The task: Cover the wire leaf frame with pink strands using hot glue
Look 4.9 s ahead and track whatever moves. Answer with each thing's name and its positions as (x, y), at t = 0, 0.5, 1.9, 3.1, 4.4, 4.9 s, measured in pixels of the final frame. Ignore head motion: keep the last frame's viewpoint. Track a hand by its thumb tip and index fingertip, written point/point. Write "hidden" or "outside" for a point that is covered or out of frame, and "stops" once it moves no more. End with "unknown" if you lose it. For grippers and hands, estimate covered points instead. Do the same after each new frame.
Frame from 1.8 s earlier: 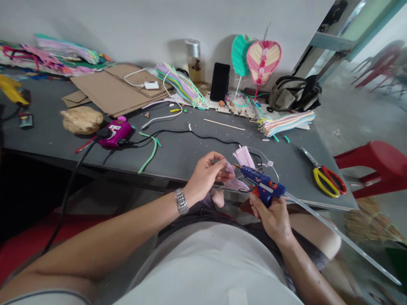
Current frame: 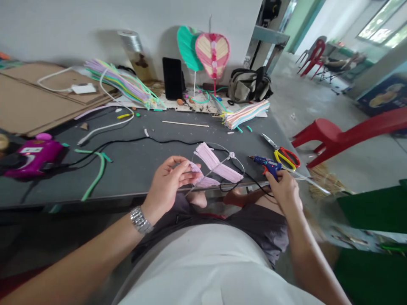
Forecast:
wire leaf frame with pink strands: (212, 168) (214, 169) (214, 169) (214, 163) (229, 158) (225, 158)
left hand: (193, 162)/(187, 163) (192, 160)/(187, 165) (194, 159)/(188, 166) (194, 160)/(184, 159) (199, 157)/(199, 163) (202, 160)/(201, 164)
right hand: (268, 172)/(273, 177) (227, 177)/(237, 164) (223, 164)/(225, 169) unknown

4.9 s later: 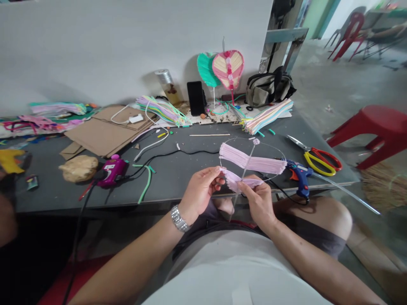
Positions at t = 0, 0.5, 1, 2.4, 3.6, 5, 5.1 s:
left hand: (224, 168)/(224, 171) (224, 168)/(222, 174) (224, 171)/(225, 173) (226, 173)/(222, 176) (225, 176)/(223, 179) stops

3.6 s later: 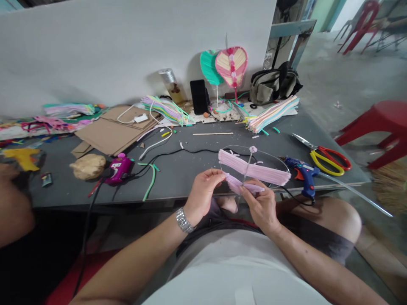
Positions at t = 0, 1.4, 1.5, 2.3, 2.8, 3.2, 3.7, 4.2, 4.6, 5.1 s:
wire leaf frame with pink strands: (247, 171) (247, 168) (246, 169) (248, 165) (246, 166) (244, 168) (244, 162) (237, 164) (234, 157) (238, 162)
left hand: (227, 175)/(225, 178) (225, 175)/(224, 176) (226, 176)/(224, 177) (227, 174)/(227, 174) (232, 180)/(228, 183) (226, 178)/(224, 181) (226, 177)/(224, 176) (241, 202)/(246, 203) (234, 189)/(229, 195) (230, 187)/(230, 191)
right hand: (241, 187)/(242, 191) (241, 185)/(243, 189) (241, 186)/(242, 190) (241, 184)/(245, 188) (241, 185)/(245, 188) (239, 187)/(243, 190) (241, 181)/(245, 183) (240, 188)/(238, 177) (245, 189)/(247, 184) (240, 188)/(244, 189)

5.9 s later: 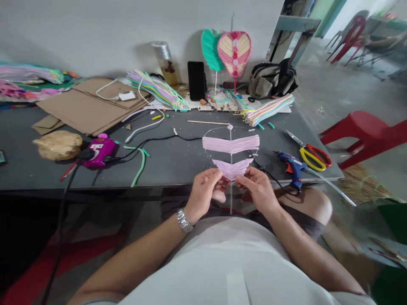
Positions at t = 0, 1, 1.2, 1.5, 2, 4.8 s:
wire leaf frame with pink strands: (231, 153) (202, 156) (208, 154) (219, 150) (222, 142) (214, 132)
left hand: (225, 172)/(226, 177) (167, 161)/(163, 170) (165, 160)/(158, 176) (181, 156)/(178, 167) (190, 135)/(192, 140) (202, 122)/(203, 125)
right hand: (236, 176)/(238, 177) (204, 183)/(208, 180) (211, 176)/(213, 175) (221, 171)/(224, 173) (223, 164)/(224, 165) (205, 137)/(196, 141)

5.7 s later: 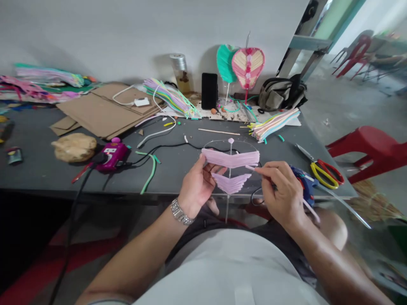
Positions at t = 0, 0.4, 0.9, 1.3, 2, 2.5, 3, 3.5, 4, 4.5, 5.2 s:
wire leaf frame with pink strands: (230, 166) (237, 173) (239, 173) (240, 173) (235, 176) (235, 175) (237, 175) (236, 175) (233, 175) (238, 179) (242, 179)
long pink strand: (283, 186) (276, 201) (268, 197) (270, 197) (273, 200) (274, 196) (274, 196) (273, 193) (262, 188) (274, 208) (271, 201)
left hand: (205, 154)/(212, 152) (215, 164)/(219, 172) (217, 171)/(220, 176) (224, 182)/(224, 177) (220, 180)/(218, 179) (222, 180)/(219, 179) (219, 179)/(218, 180) (224, 182)/(218, 184) (220, 180)/(212, 183) (223, 184)/(215, 186) (225, 185)/(219, 187)
right hand: (266, 176)/(252, 173) (240, 190)/(229, 192) (229, 188)/(223, 191) (232, 188)/(224, 188) (247, 191)/(237, 193) (248, 190)/(237, 192) (248, 189)/(237, 190) (248, 189)/(236, 192) (250, 199)/(243, 200) (243, 199)/(237, 196) (240, 194)/(243, 195)

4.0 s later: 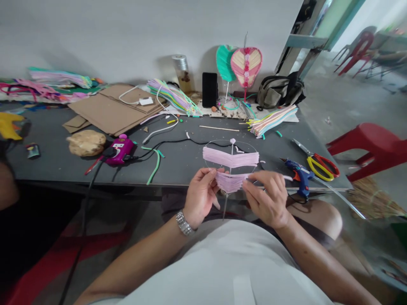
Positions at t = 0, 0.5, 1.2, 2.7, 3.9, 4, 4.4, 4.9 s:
wire leaf frame with pink strands: (231, 165) (235, 168) (239, 168) stops
long pink strand: (258, 176) (268, 193) (266, 186) (272, 185) (275, 190) (275, 189) stops
right hand: (246, 186)/(240, 187) (240, 185)/(235, 185) stops

